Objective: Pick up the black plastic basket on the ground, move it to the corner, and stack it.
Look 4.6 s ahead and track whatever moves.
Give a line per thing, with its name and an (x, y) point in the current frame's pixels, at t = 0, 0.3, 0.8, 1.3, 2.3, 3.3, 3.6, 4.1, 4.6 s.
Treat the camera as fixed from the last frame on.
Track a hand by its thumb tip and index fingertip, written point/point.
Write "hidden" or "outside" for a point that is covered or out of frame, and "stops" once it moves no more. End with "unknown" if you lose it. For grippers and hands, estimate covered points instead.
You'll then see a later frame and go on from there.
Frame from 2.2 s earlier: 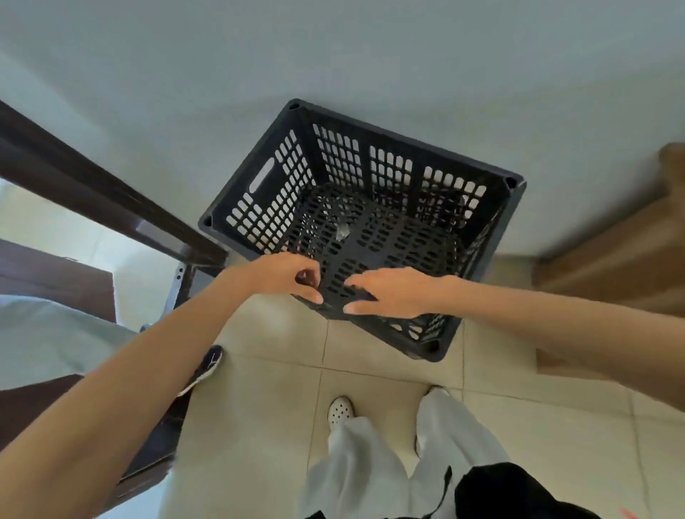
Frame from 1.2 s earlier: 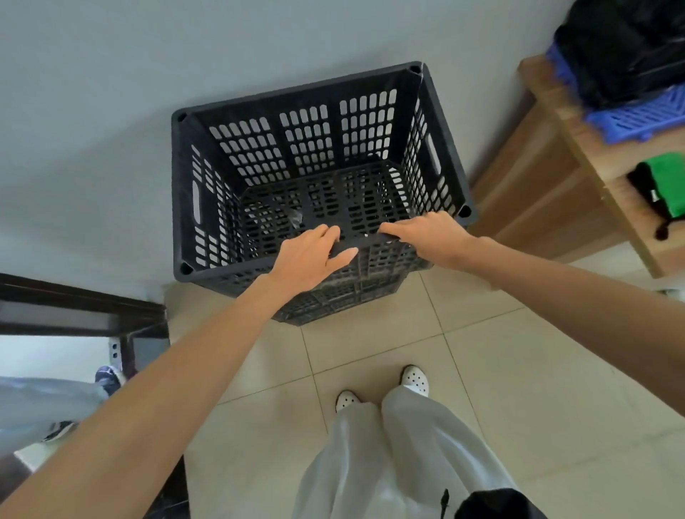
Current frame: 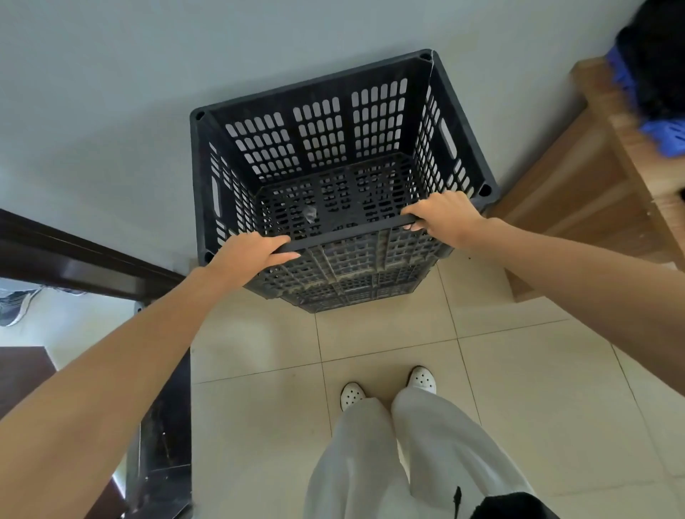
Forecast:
left hand: (266, 247)/(296, 228) (255, 246)/(281, 225) (288, 242)/(281, 222) (376, 225)/(362, 213) (380, 78)/(391, 45) (235, 127)/(228, 90) (223, 160)/(190, 123) (220, 158)/(191, 120) (212, 202)/(174, 180)
right hand: (414, 218)/(404, 209) (407, 217)/(400, 206) (405, 214)/(399, 201) (413, 198)/(413, 186) (424, 92)/(427, 46) (294, 99)/(272, 70) (255, 121)/(226, 86) (261, 129)/(227, 89) (201, 169)/(189, 142)

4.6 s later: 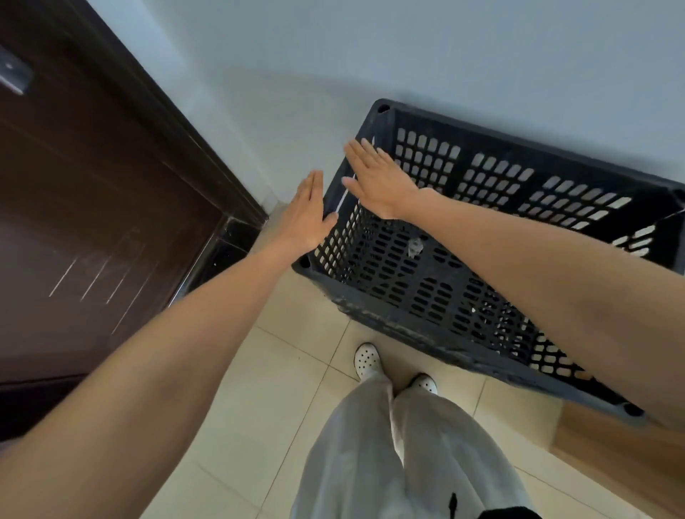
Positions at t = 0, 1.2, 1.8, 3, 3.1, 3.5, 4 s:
left hand: (334, 211)/(314, 170) (465, 323)/(486, 312) outside outside outside outside outside
right hand: (345, 179)/(350, 144) (527, 390)/(529, 367) outside outside outside outside outside

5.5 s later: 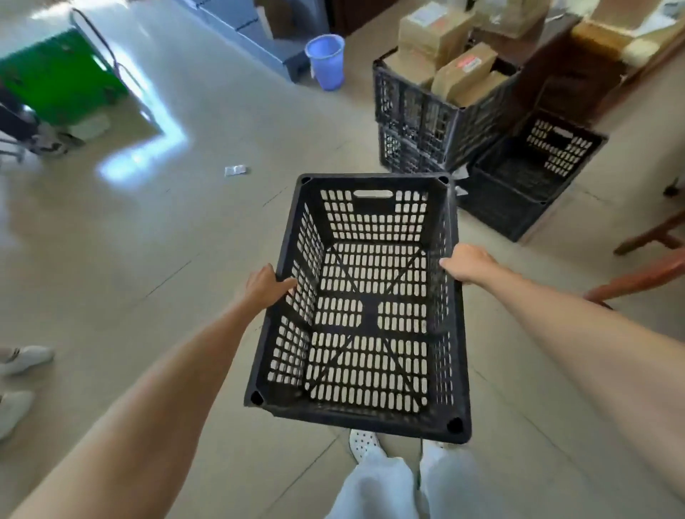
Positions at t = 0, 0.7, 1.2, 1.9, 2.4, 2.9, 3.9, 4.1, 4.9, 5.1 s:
black plastic basket: (369, 305) (243, 440) outside hidden hidden hidden hidden hidden hidden hidden
left hand: (295, 279)/(275, 280) outside unknown
right hand: (441, 260)/(452, 267) (217, 354)/(229, 343) outside unknown

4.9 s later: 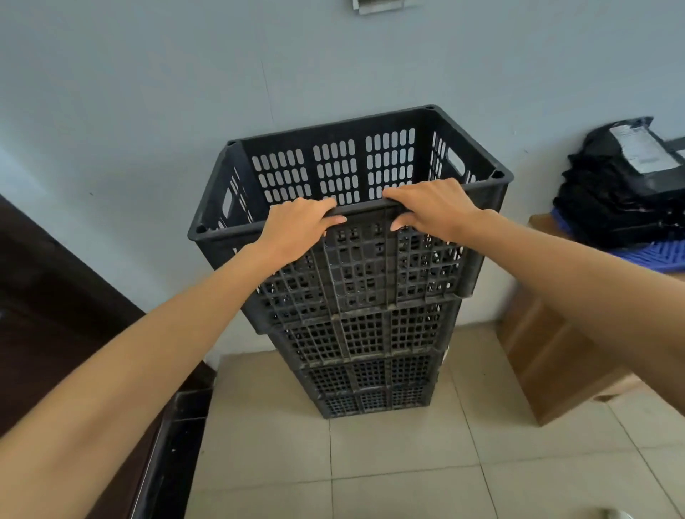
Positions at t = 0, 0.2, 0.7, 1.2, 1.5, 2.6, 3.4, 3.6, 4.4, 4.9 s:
left hand: (343, 213)/(325, 214) (339, 207)/(322, 207) (334, 207)/(318, 210) (341, 208)/(323, 208) (345, 206)/(327, 207) (225, 203)/(246, 217) (250, 183)/(249, 156) (262, 160)/(254, 132) (265, 163)/(264, 124) (379, 133)/(391, 103)
right hand: (389, 223)/(391, 204) (382, 217)/(387, 198) (381, 219)/(385, 194) (388, 220)/(393, 200) (389, 217)/(394, 197) (231, 227)/(252, 218) (265, 164)/(263, 150) (286, 145)/(278, 124) (298, 148)/(281, 122) (435, 129)/(441, 101)

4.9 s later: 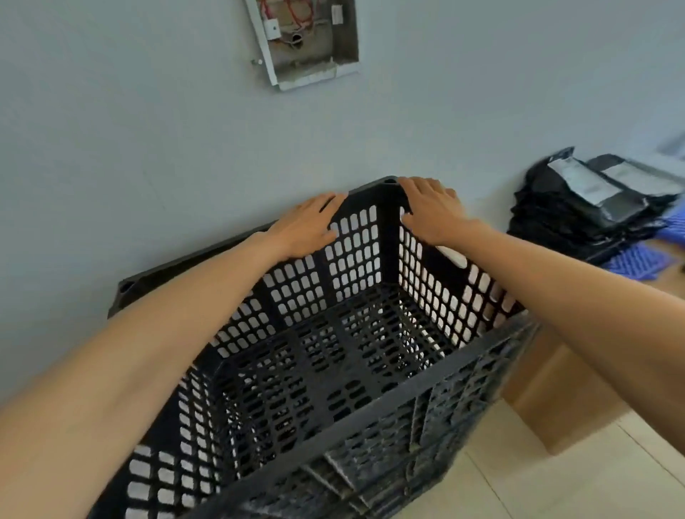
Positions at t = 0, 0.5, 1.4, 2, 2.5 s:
left hand: (338, 228)/(342, 188) (362, 228)/(362, 180) (324, 298)/(321, 276) (298, 445)/(295, 431) (296, 503)/(274, 427)
right hand: (408, 213)/(404, 178) (417, 214)/(415, 180) (375, 283)/(364, 264) (378, 418)/(365, 373) (400, 473)/(372, 387)

